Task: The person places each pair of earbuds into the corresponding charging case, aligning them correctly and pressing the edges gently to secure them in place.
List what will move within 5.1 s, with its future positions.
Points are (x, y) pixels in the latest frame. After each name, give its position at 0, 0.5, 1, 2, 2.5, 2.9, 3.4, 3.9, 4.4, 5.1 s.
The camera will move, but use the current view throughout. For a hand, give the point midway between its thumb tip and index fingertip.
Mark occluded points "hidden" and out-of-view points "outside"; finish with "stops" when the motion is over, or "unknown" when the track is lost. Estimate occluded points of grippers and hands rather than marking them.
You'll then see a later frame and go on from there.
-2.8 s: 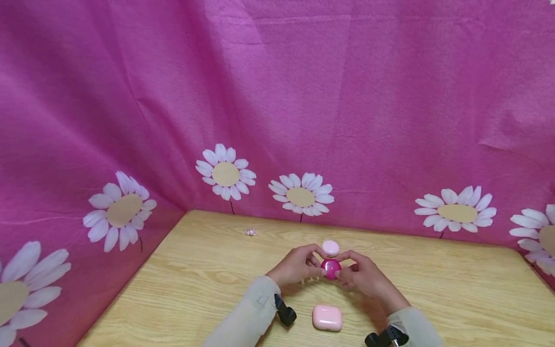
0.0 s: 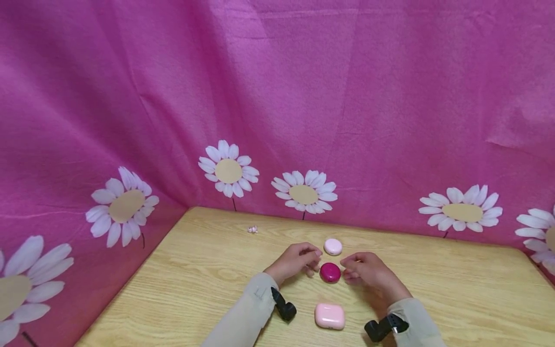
pale pink round earbud case: (333, 247) (333, 247) (332, 247) (333, 237) (338, 218) (341, 208) (341, 201) stops
left hand: (323, 251) (320, 238) (325, 238) (325, 232) (329, 212) (332, 204) (332, 198) (329, 196) (331, 196) (337, 199)

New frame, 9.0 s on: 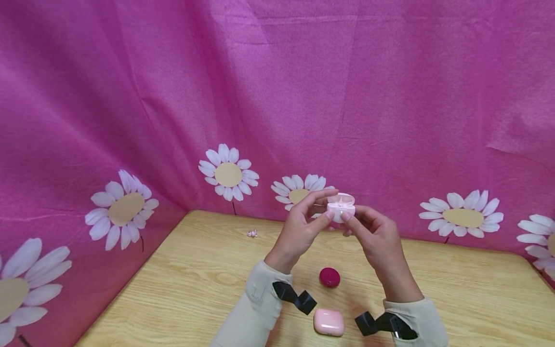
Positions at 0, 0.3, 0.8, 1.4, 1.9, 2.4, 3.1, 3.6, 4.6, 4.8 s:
pale pink earbud: (250, 233) (250, 233) (250, 233) (250, 233) (250, 233) (250, 233) (252, 231) (252, 232) (257, 224) (260, 220)
left hand: (337, 200) (336, 200) (335, 200) (287, 191) (261, 207) (258, 221) (259, 229) (259, 233) (262, 223) (266, 219)

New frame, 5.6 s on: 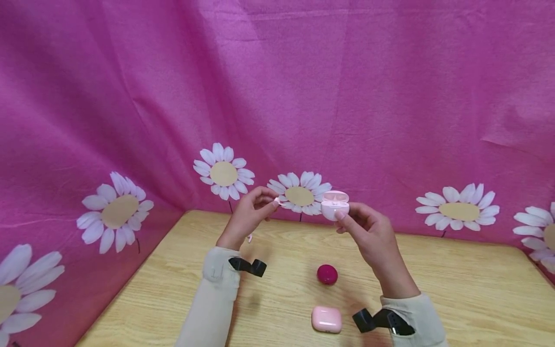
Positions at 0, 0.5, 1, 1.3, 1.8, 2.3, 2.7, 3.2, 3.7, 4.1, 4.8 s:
pale pink round earbud case: (335, 206) (335, 206) (335, 207) (332, 208) (330, 209) (325, 211) (325, 213) (324, 216) stops
pale pink earbud: (277, 200) (289, 198) (297, 199) (300, 202) (303, 201) (309, 205) (316, 208) (318, 211) (322, 213) (322, 212) hidden
left hand: (282, 199) (292, 194) (301, 194) (302, 195) (306, 196) (314, 200) (321, 205) (323, 207) (325, 209) stops

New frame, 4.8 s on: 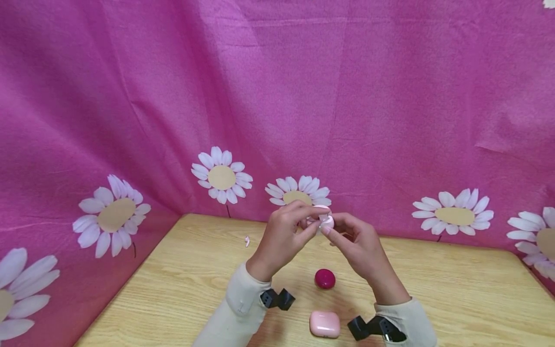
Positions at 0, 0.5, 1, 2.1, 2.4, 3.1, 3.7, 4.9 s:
left hand: (325, 215) (326, 216) (318, 213) (294, 214) (285, 212) (265, 218) (254, 226) (255, 234)
right hand: (324, 224) (325, 222) (329, 220) (334, 218) stops

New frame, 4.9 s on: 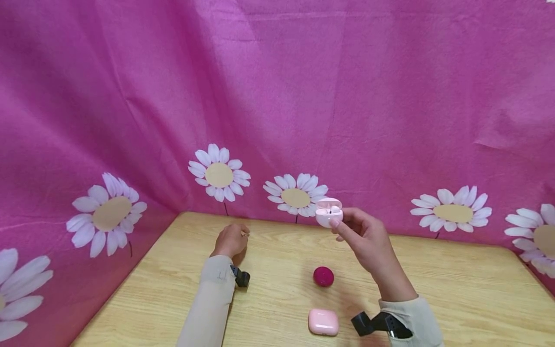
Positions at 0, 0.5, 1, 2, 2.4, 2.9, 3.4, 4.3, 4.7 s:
pale pink earbud: hidden hidden (250, 246) (251, 247) (250, 246) (251, 241) (254, 236) (267, 221) (270, 219)
left hand: (253, 232) (254, 236) (254, 239) (255, 243) (255, 243) (258, 242) (259, 237) (270, 220) (272, 217)

